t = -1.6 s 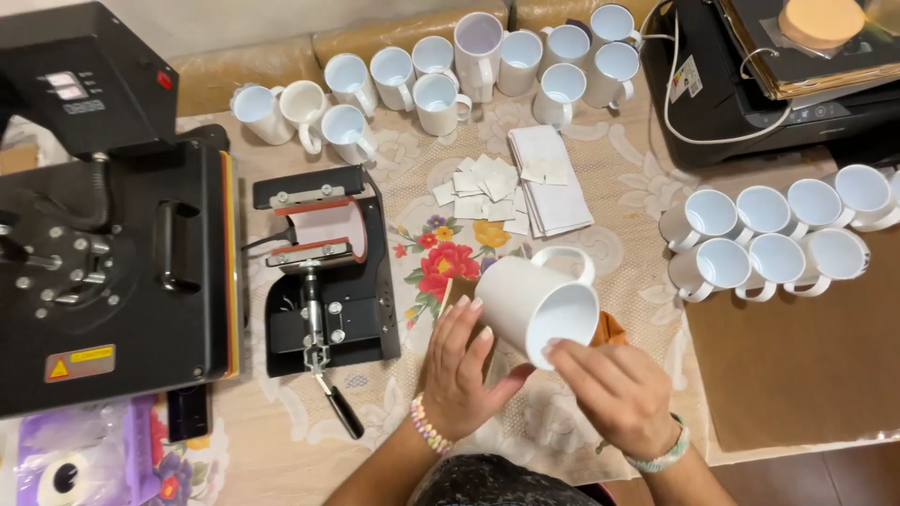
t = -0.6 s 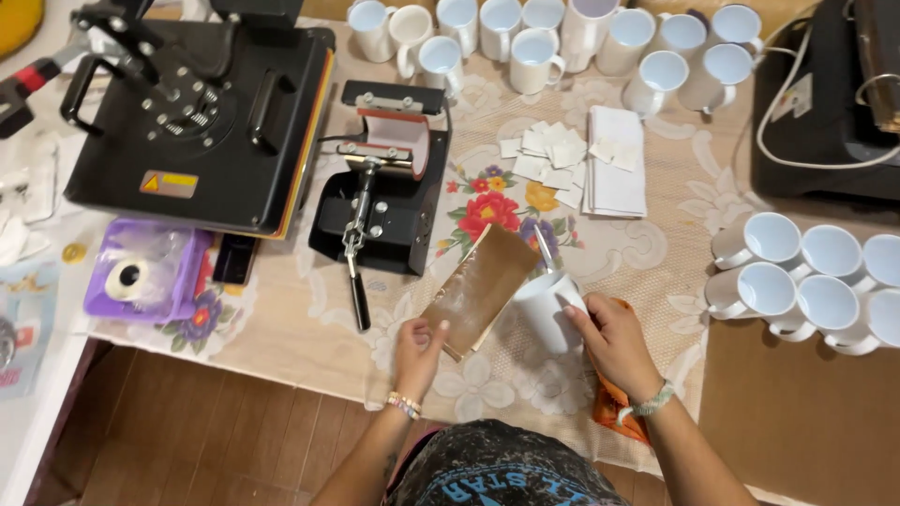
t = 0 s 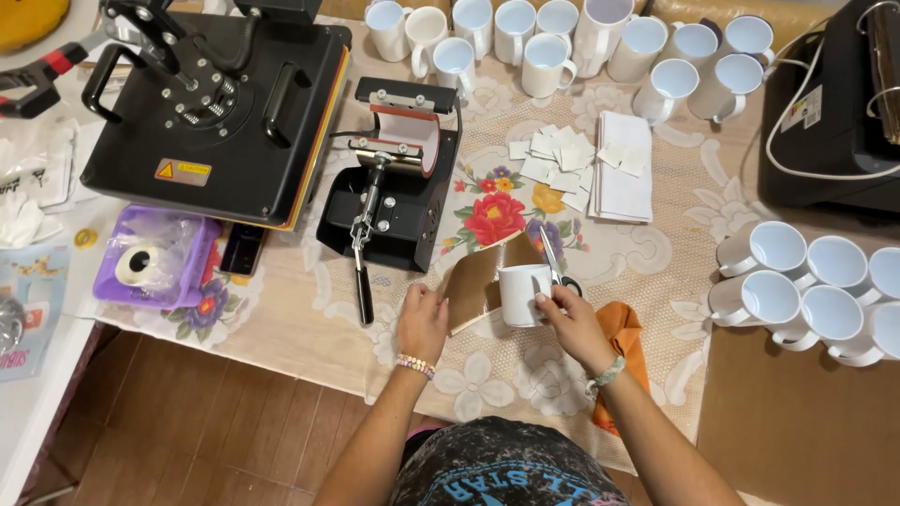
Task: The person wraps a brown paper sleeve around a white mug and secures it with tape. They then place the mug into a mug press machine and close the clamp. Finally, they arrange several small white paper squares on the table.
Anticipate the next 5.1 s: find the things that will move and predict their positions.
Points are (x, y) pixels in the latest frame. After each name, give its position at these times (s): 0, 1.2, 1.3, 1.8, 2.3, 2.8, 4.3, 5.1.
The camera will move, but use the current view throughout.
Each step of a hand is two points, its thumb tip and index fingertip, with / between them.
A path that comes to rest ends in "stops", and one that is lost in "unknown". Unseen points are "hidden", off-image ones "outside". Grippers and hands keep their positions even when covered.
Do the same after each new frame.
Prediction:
white ceramic mug: (525, 295) (497, 272) (498, 273) (480, 275) (461, 268) (477, 270) (467, 257) (476, 258)
brown paper sleeve: (482, 281) (494, 281) (493, 284) (481, 302) (464, 301) (475, 293) (499, 259) (502, 257)
left hand: (443, 303)/(437, 305) (499, 286)/(477, 259) (493, 273)/(479, 259) (480, 310)/(492, 245) (445, 287)/(475, 240) (447, 271)/(483, 258) (467, 303)/(479, 214) (428, 330)/(473, 195)
right hand: (540, 296)/(538, 303) (488, 280)/(502, 282) (488, 279)/(500, 285) (480, 300)/(486, 295) (482, 303)/(488, 294) (484, 301)/(491, 292) (486, 294)/(486, 288) (517, 299)/(512, 297)

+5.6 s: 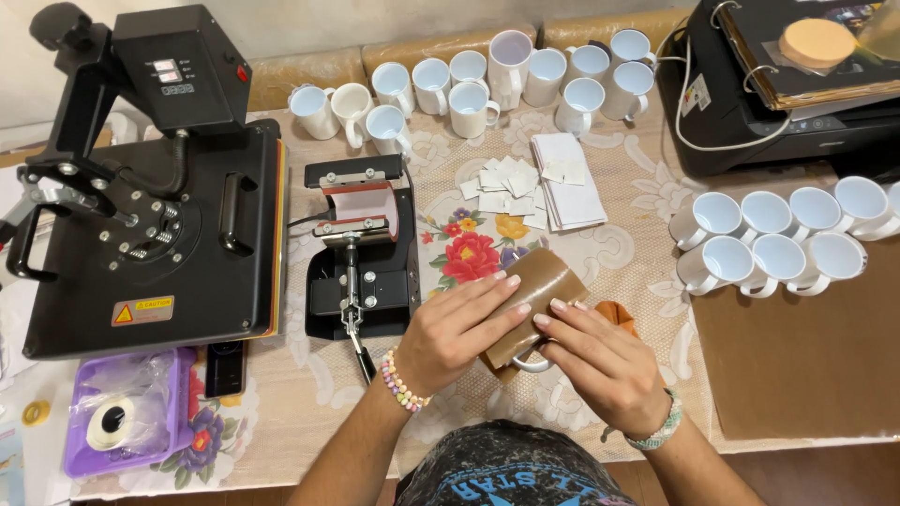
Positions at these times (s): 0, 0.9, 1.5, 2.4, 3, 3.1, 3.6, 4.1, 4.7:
white ceramic mug: (523, 315) (519, 314) (510, 310) (465, 281) (470, 282) (471, 282) (472, 275) (476, 272) (512, 315)
brown paper sleeve: (532, 298) (527, 293) (516, 292) (467, 295) (460, 283) (461, 283) (474, 298) (477, 301) (511, 324)
cream paper sheet: (464, 354) (464, 354) (464, 354) (464, 354) (464, 354) (464, 354) (464, 354) (464, 354) (462, 329)
left hand: (520, 327)/(525, 306) (514, 329)/(522, 321) (508, 335)/(515, 325) (476, 299)/(453, 253) (454, 283)/(481, 254) (455, 284)/(479, 252) (481, 308)/(471, 242) (498, 319)/(471, 232) (472, 366)/(437, 343)
right hand: (558, 358)/(547, 348) (541, 357)/(533, 347) (534, 356)/(526, 349) (498, 305)/(506, 290) (489, 350)/(497, 296) (485, 352)/(496, 298) (505, 322)/(515, 308) (517, 311)/(530, 296) (528, 322)/(539, 312)

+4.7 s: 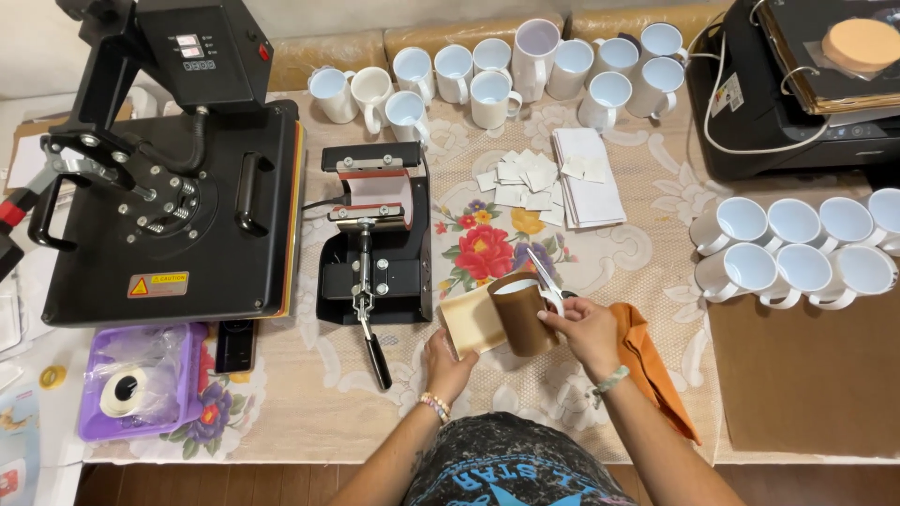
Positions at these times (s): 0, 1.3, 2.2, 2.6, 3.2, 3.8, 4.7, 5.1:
white ceramic mug: (525, 309) (486, 309) (495, 386) (486, 368) (480, 335) (472, 307) (438, 196) (430, 197)
brown paper sleeve: (523, 319) (501, 340) (509, 436) (518, 408) (524, 350) (496, 319) (417, 190) (406, 188)
cream paper sheet: (472, 320) (510, 350) (513, 341) (518, 318) (518, 302) (501, 290) (432, 209) (424, 210)
left hand: (480, 357)/(446, 333) (497, 365)/(483, 254) (487, 416)/(479, 356) (493, 420)/(456, 309) (506, 389)/(458, 274) (496, 363)/(441, 262) (393, 374)/(380, 376) (394, 377)/(377, 377)
right hand: (541, 318)/(553, 308) (523, 332)/(538, 313) (577, 381)/(577, 388) (571, 371)/(573, 381) (550, 365)/(554, 365) (522, 341)/(529, 332) (450, 203)/(459, 193) (438, 203)/(441, 193)

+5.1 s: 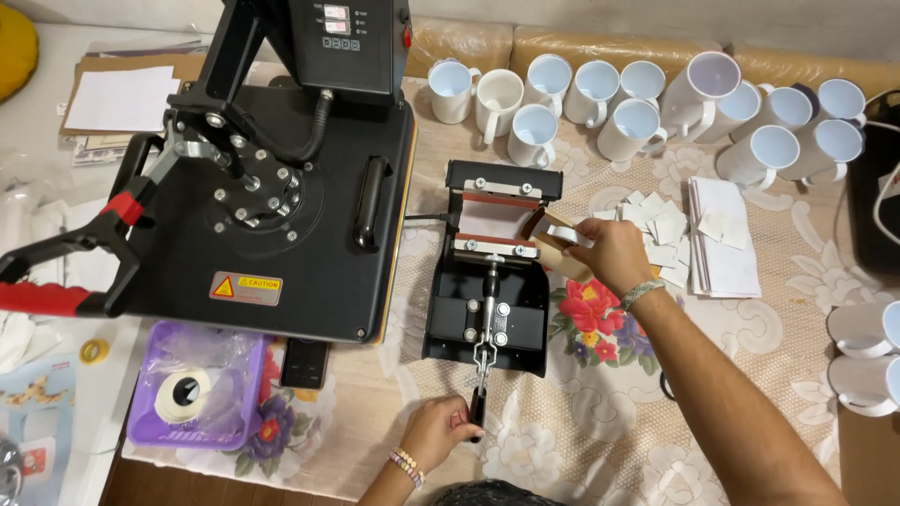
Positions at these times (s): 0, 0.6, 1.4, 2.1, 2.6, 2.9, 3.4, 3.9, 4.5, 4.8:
white ceramic mug: (560, 242) (554, 242) (527, 223) (493, 222) (494, 219) stops
brown paper sleeve: (554, 236) (558, 236) (530, 219) (491, 214) (489, 212) (489, 206) (500, 202) (496, 211) stops
cream paper sheet: (562, 261) (559, 261) (543, 245) hidden hidden hidden hidden hidden hidden hidden
mug press clamp lever with black grip: (477, 413) (477, 414) (476, 414) (477, 404) (473, 463) (469, 490) (487, 369) (495, 276) (495, 253) (494, 262)
left hand: (484, 433)/(466, 429) (484, 436)/(464, 426) (484, 434)/(465, 426) (456, 412)/(490, 418) (498, 479)/(484, 448) (503, 498)/(485, 450) (510, 369)/(496, 374) (515, 303)/(508, 334) (519, 261)/(501, 280) (417, 125)/(375, 69)
right hand: (567, 250)/(573, 239) (561, 249)/(567, 239) (535, 234)/(538, 220) (503, 228)/(496, 214) (505, 223)/(496, 210) (504, 223)/(491, 203) (540, 202)/(543, 187) (570, 208)/(570, 195) (589, 234)/(589, 219) (631, 286)/(632, 270)

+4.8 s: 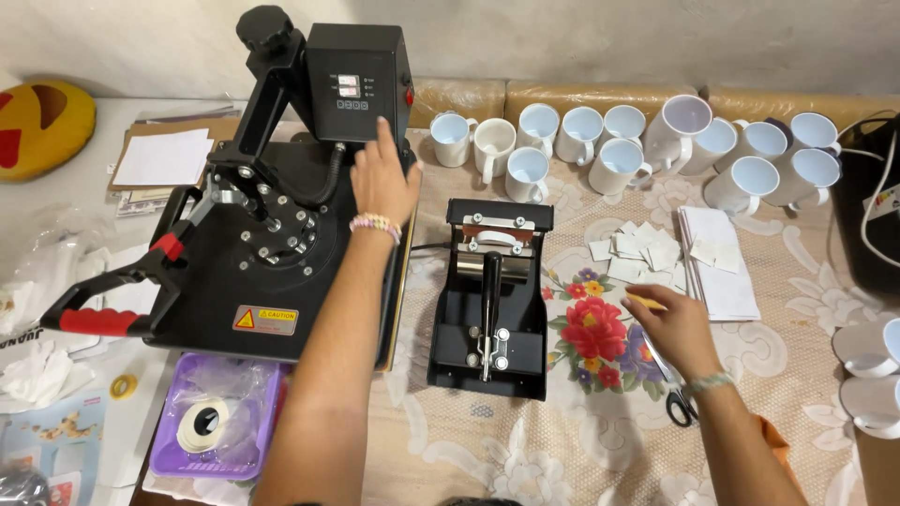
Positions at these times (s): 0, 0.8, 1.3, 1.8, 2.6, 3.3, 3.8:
orange cloth: (768, 436) (768, 436) (789, 495) outside outside outside outside
left hand: (419, 167)/(382, 122) (416, 166)/(381, 123) (474, 431)/(483, 422) (559, 478)/(571, 470) outside outside outside
right hand: (623, 306)/(623, 291) (698, 349)/(702, 341) (757, 439)/(774, 448) (750, 464)/(782, 435) outside/(809, 490) outside/(816, 504) outside/(805, 502)

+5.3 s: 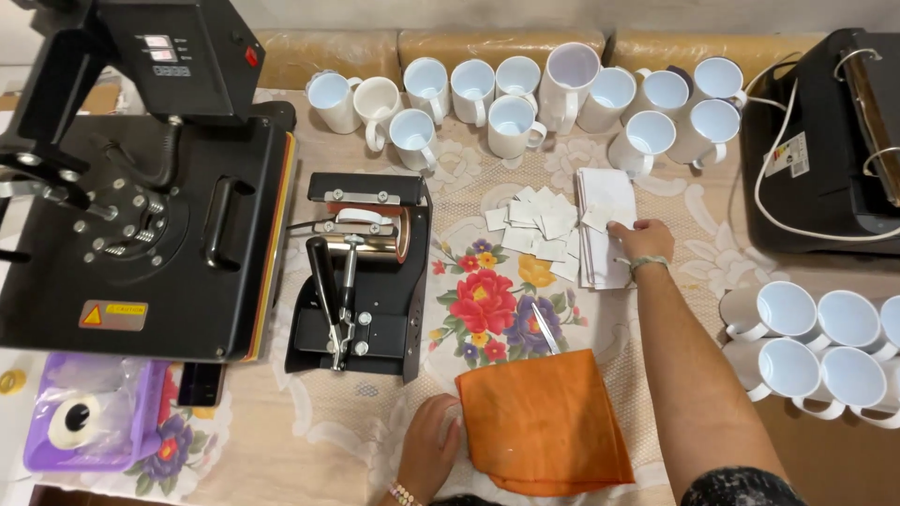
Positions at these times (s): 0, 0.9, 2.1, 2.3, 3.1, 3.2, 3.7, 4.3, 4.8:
small white paper square: (619, 224) (570, 302) (527, 348) (529, 357) (551, 360) (548, 358) (553, 367) (554, 385) (583, 339)
left hand: (455, 418)/(458, 402) (514, 364)/(506, 330) (542, 351)/(534, 327) (538, 360)/(532, 336) (546, 374)/(540, 353) (546, 369)/(539, 352) (544, 374)/(542, 353) (547, 382)/(548, 367) (520, 370)/(520, 345)
right hand: (610, 224)/(635, 228) (584, 310)/(590, 287) (546, 356)/(550, 337) (543, 368)/(546, 343) (570, 351)/(569, 340) (567, 349)/(568, 337) (570, 361)/(583, 338) (564, 378)/(583, 366) (598, 333)/(615, 327)

